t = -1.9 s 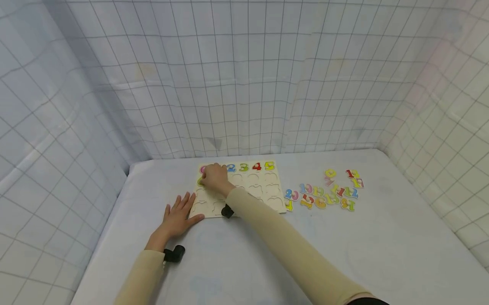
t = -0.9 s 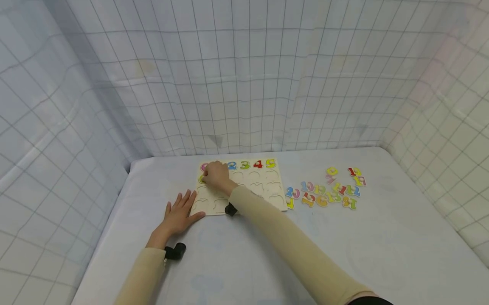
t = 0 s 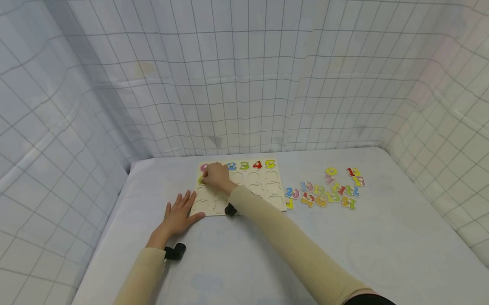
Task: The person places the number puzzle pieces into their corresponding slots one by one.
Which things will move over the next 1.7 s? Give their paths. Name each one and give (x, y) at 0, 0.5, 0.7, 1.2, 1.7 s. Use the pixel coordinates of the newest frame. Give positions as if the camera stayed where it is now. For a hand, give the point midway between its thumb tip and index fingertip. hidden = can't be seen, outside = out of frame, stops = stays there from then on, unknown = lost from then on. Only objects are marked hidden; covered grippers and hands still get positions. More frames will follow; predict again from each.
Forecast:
right hand: (195, 180) (195, 180) (196, 180) (196, 180) (217, 169)

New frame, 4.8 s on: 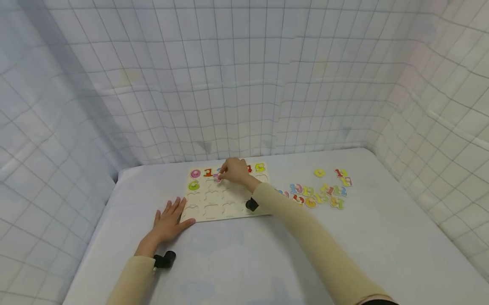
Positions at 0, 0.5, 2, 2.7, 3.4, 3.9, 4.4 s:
yellow number 8 piece: (319, 173) (319, 173) (319, 173) (320, 173) (320, 173) (304, 168) (261, 169)
right hand: (211, 176) (205, 181) (255, 159) (312, 171) (312, 173) (296, 168) (253, 168)

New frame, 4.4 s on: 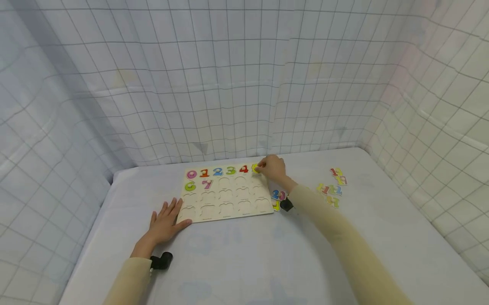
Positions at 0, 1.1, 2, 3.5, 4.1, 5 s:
yellow number 8 piece: (257, 169) (222, 182) stops
right hand: (249, 169) (215, 181) (216, 181) (325, 178) (338, 179) (335, 182)

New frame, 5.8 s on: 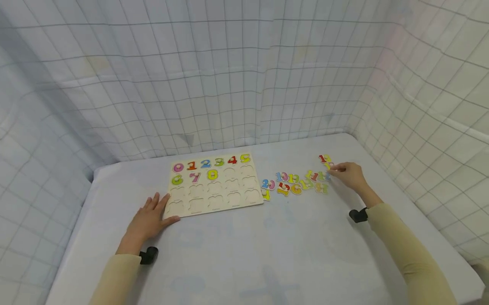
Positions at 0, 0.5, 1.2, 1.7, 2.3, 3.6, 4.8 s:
orange number 9 piece: (296, 189) (296, 189) (296, 189) (296, 189) (296, 189) (296, 189) (289, 179)
wooden number puzzle board: (214, 184) (213, 185) (212, 185) (209, 186) (204, 187) stops
left hand: (166, 206) (160, 206) (157, 203) (154, 207) (149, 209) (162, 208) unknown
right hand: (323, 171) (326, 172) (329, 174) (331, 173) (335, 175) (313, 180) (281, 181)

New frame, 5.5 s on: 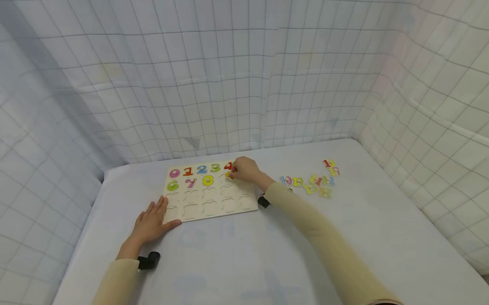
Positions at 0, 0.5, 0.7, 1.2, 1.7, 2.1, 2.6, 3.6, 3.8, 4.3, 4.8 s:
blue and pink number 10 piece: (286, 180) (286, 180) (286, 180) (286, 180) (286, 180) (286, 180) (285, 180) (247, 176) (242, 176) stops
right hand: (223, 176) (217, 176) (217, 175) (220, 179) (262, 165) (276, 175) (278, 180) (240, 175) (236, 175) stops

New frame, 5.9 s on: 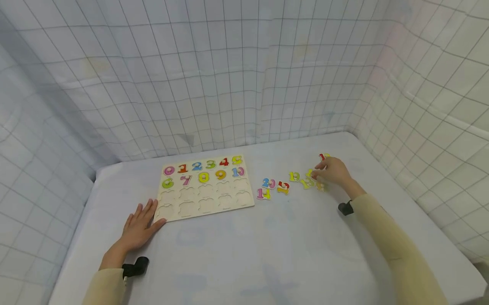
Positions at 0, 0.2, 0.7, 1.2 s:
yellow and red number 11 piece: (311, 174) (312, 174) (311, 174) (290, 169)
right hand: (306, 171) (306, 175) (305, 174) (282, 169)

